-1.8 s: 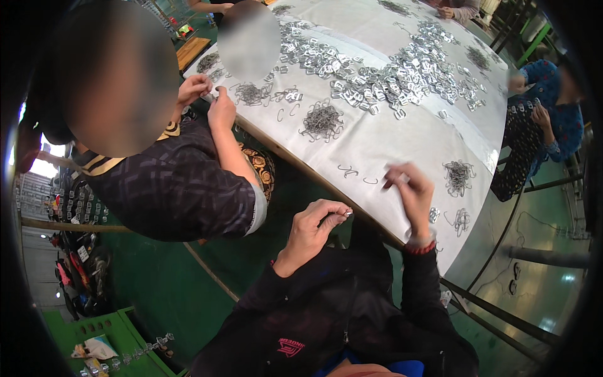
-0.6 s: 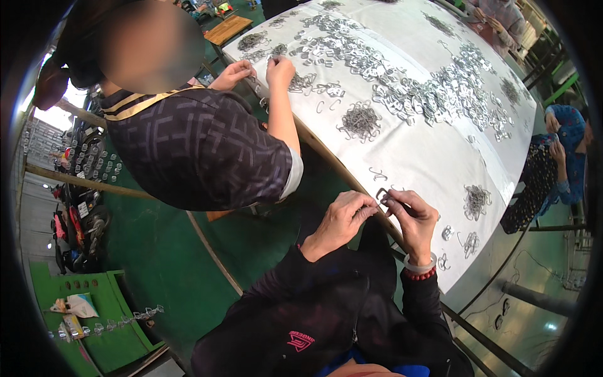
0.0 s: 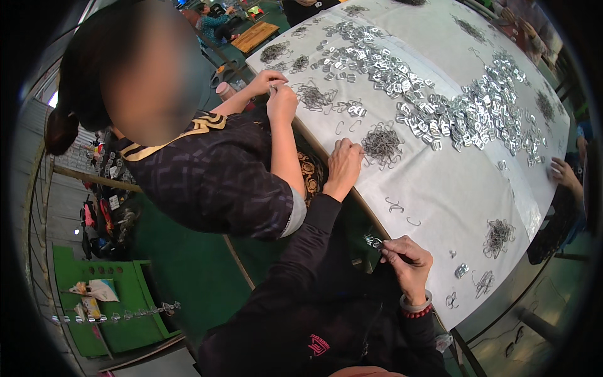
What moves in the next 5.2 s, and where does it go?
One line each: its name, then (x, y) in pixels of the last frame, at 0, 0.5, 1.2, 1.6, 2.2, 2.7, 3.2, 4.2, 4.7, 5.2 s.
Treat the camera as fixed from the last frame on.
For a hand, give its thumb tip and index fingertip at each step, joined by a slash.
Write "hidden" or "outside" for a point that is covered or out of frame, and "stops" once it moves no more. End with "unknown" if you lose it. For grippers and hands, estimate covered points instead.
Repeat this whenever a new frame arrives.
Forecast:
chain of metal buckles and wire hooks: (373, 242) (374, 254) (380, 244) (380, 239) (374, 239) (383, 244) (376, 238) (372, 241) (372, 232) (362, 234)
left hand: (362, 154)/(361, 150) (374, 165)/(372, 162) (372, 253)/(371, 248) (378, 243)/(376, 238) (370, 238)/(369, 235) (381, 242)/(380, 239) (365, 206)/(367, 197) (364, 211)/(365, 204) (365, 216)/(364, 213) (354, 230)/(351, 225)
right hand: (387, 252)/(384, 243) (385, 259)/(381, 251) (388, 249)/(390, 243) (391, 242)/(390, 236) (436, 154)/(437, 145) (394, 238)/(395, 230) (388, 242)/(388, 235) (385, 224)/(385, 212) (414, 215)/(412, 203) (461, 143)/(465, 137)

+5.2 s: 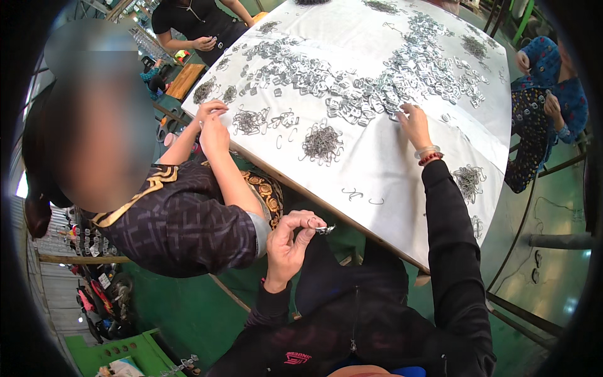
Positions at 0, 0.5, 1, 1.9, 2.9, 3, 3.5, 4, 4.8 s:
chain of metal buckles and wire hooks: (324, 229) (333, 226) (349, 215) (343, 220) (349, 218) (345, 218) (247, 261) (162, 354) (141, 368)
silver metal buckle: (400, 114) (397, 137) (335, 216) hidden hidden hidden hidden hidden hidden
left hand: (315, 228)/(311, 225) (319, 232)/(316, 228) (337, 230)/(333, 226) (306, 155)/(303, 153) (338, 227)/(333, 223) (336, 225)/(332, 221) (152, 333)/(132, 319) unknown
right hand: (399, 114)/(401, 106) (394, 141)/(392, 136) (345, 220)/(345, 213) (346, 226)/(346, 220) (350, 225)/(349, 219) (346, 226)/(344, 221) (338, 185)/(331, 176) (315, 184)/(312, 185) (314, 190)/(310, 186)

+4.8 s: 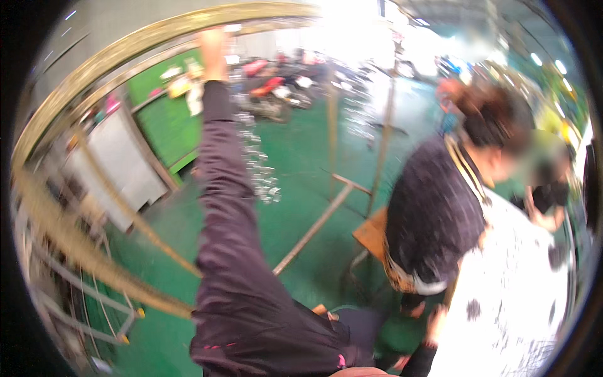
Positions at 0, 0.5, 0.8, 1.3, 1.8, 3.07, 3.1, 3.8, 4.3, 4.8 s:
chain of metal buckles and wire hooks: (247, 132) (231, 131) (280, 152) stops
chain of metal buckles and wire hooks: hidden hidden hidden hidden hidden (452, 351) (452, 351) (445, 341) (447, 334) (447, 342)
silver metal buckle: hidden hidden hidden hidden hidden hidden hidden hidden (475, 340) (455, 340)
left hand: (218, 26)/(216, 31) (208, 27)/(206, 28) (273, 107)/(265, 97) (461, 320)/(460, 316) (466, 309)/(468, 308) (453, 347)/(456, 344) (454, 347)/(456, 344) (448, 335)/(448, 335) (448, 332)/(449, 330) (445, 340)/(448, 338)
right hand: (433, 311)/(435, 307) (429, 312)/(430, 309) (425, 313)/(428, 306) outside (444, 370)/(452, 364) (448, 356)/(451, 352) (448, 355)/(451, 351) (480, 344)/(477, 346) (473, 340)/(476, 341) (452, 346)/(457, 344)

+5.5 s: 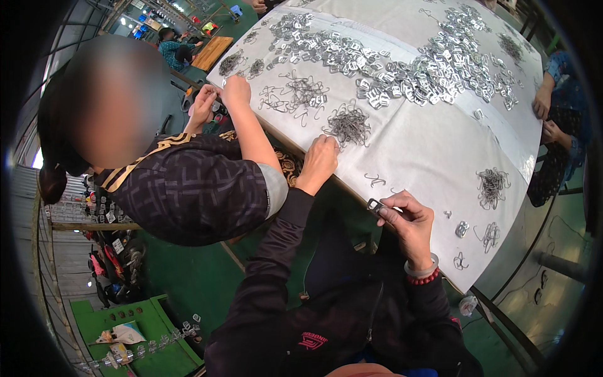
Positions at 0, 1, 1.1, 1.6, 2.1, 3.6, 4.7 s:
chain of metal buckles and wire hooks: (374, 206) (364, 216) (362, 219) (352, 218) (361, 211) (358, 234) (349, 238)
silver metal buckle: hidden hidden hidden (377, 102) (372, 187) hidden hidden
left hand: (334, 147)/(333, 144) (359, 218)/(355, 213) (360, 217)/(356, 212) (347, 218)/(346, 215) (356, 211)/(356, 207) (353, 204)/(351, 200) (342, 232)/(338, 232)
right hand: (381, 212)/(381, 204) (366, 217)/(367, 210) (366, 218)/(365, 211) (384, 103)/(376, 95) (381, 188)/(380, 181) (366, 229)/(366, 223) (432, 96)/(437, 97)

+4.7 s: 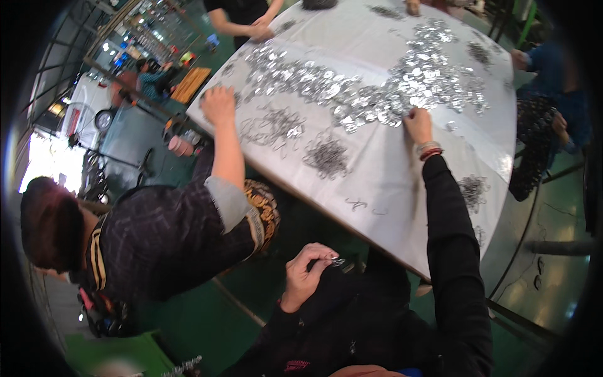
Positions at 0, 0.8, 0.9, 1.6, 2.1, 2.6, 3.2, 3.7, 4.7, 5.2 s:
chain of metal buckles and wire hooks: (336, 261) (345, 249) (346, 249) (347, 265) (347, 251) (347, 254) (339, 254) (339, 263) (337, 258) (343, 261)
left hand: (329, 257)/(325, 257) (342, 254)/(338, 252) (343, 257)/(338, 252) (328, 166)/(322, 165) (342, 239)/(339, 235) (346, 258)/(342, 254) (333, 260)/(331, 257) (333, 262)/(331, 258) (333, 258)/(329, 249) (314, 165)/(312, 159)
right hand: (405, 115)/(410, 115) (351, 250)/(349, 242) (351, 251)/(350, 244) (356, 262)/(354, 256) (353, 254)/(352, 248) (352, 256)/(350, 251) (414, 127)/(406, 103) (404, 138)/(400, 133) (347, 257)/(345, 251) (351, 259)/(348, 254)

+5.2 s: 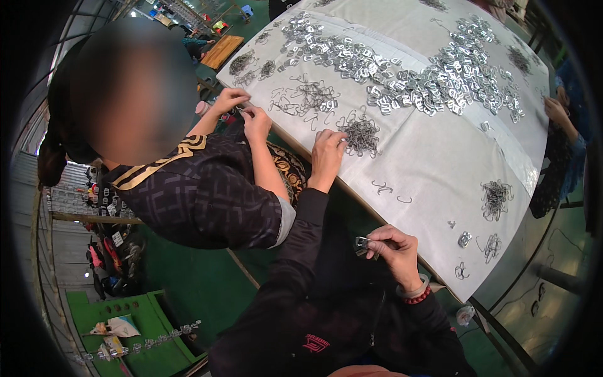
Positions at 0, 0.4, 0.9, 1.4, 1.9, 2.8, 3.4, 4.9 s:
chain of metal buckles and wire hooks: (362, 245) (362, 249) (361, 248) (365, 245) (376, 232) (364, 233) stops
silver metal buckle: hidden hidden hidden hidden hidden (443, 103) (392, 204) hidden
left hand: (344, 142)/(343, 136) (347, 136)/(344, 135) (354, 133)/(351, 132) (346, 140)/(346, 141) (371, 234)/(368, 228) (354, 233)/(353, 228) (365, 230)/(365, 228) (364, 156)/(365, 158)
right hand: (369, 244)/(368, 238) (370, 248)/(369, 242) (371, 246)/(369, 240) (373, 245)/(372, 239) (379, 234)/(378, 228) (438, 103)/(445, 110) (398, 205)/(399, 196) (374, 233)/(375, 225)

